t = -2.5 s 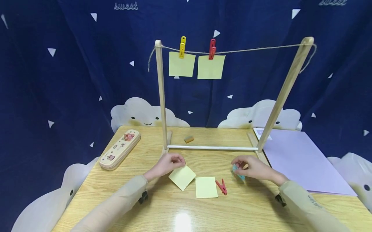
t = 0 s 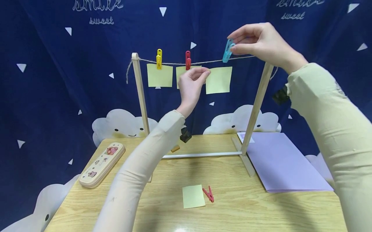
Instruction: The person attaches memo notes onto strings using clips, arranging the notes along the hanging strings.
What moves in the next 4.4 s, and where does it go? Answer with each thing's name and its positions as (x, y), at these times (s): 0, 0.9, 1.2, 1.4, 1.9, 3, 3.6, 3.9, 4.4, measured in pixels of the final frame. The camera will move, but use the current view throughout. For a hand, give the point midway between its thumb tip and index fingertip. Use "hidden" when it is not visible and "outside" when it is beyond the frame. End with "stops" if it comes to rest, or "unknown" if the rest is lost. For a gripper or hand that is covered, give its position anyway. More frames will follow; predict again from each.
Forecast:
blue clothespin: (228, 51) (220, 53) (219, 55) (220, 56) (219, 57) (218, 60) stops
right hand: (233, 46) (223, 47) (223, 49) (223, 49) (222, 50) (221, 53) stops

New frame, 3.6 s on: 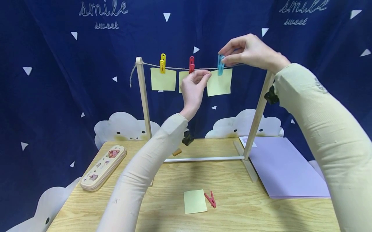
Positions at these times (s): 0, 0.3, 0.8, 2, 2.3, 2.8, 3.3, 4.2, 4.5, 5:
left hand: (212, 73) (212, 73) (211, 74) (200, 101) (196, 122) (194, 153) (197, 177) (200, 192) (199, 193) (198, 194)
right hand: (224, 58) (222, 59) (222, 59) (239, 72) (239, 103) (229, 153) (221, 178) (214, 188) (213, 189) (212, 192)

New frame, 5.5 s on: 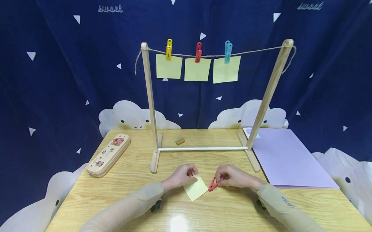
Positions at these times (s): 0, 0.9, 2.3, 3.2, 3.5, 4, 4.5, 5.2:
yellow memo note: (195, 188) (195, 179) (226, 132) (252, 85) (262, 78) (266, 73) (265, 71) (262, 71)
red clothespin: (213, 185) (219, 179) (247, 132) (283, 67) (285, 50) (283, 38) (276, 40) (272, 42)
left hand: (198, 178) (197, 167) (219, 123) (242, 77) (252, 70) (256, 65) (255, 63) (253, 63)
right hand: (219, 183) (222, 176) (250, 130) (289, 64) (292, 45) (290, 33) (283, 34) (278, 36)

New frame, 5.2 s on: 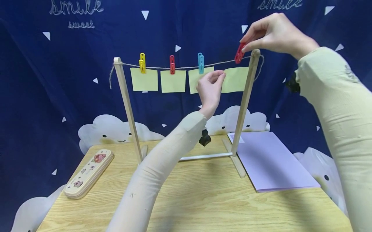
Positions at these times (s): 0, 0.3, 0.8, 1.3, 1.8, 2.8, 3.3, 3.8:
red clothespin: (240, 53) (238, 55) (236, 58) stops
left hand: (226, 73) (224, 72) (225, 71) (225, 71) (225, 71) (225, 80) (224, 86) (223, 90)
right hand: (246, 47) (244, 48) (240, 50) (238, 52) (237, 53) (236, 53) (238, 52) (246, 52)

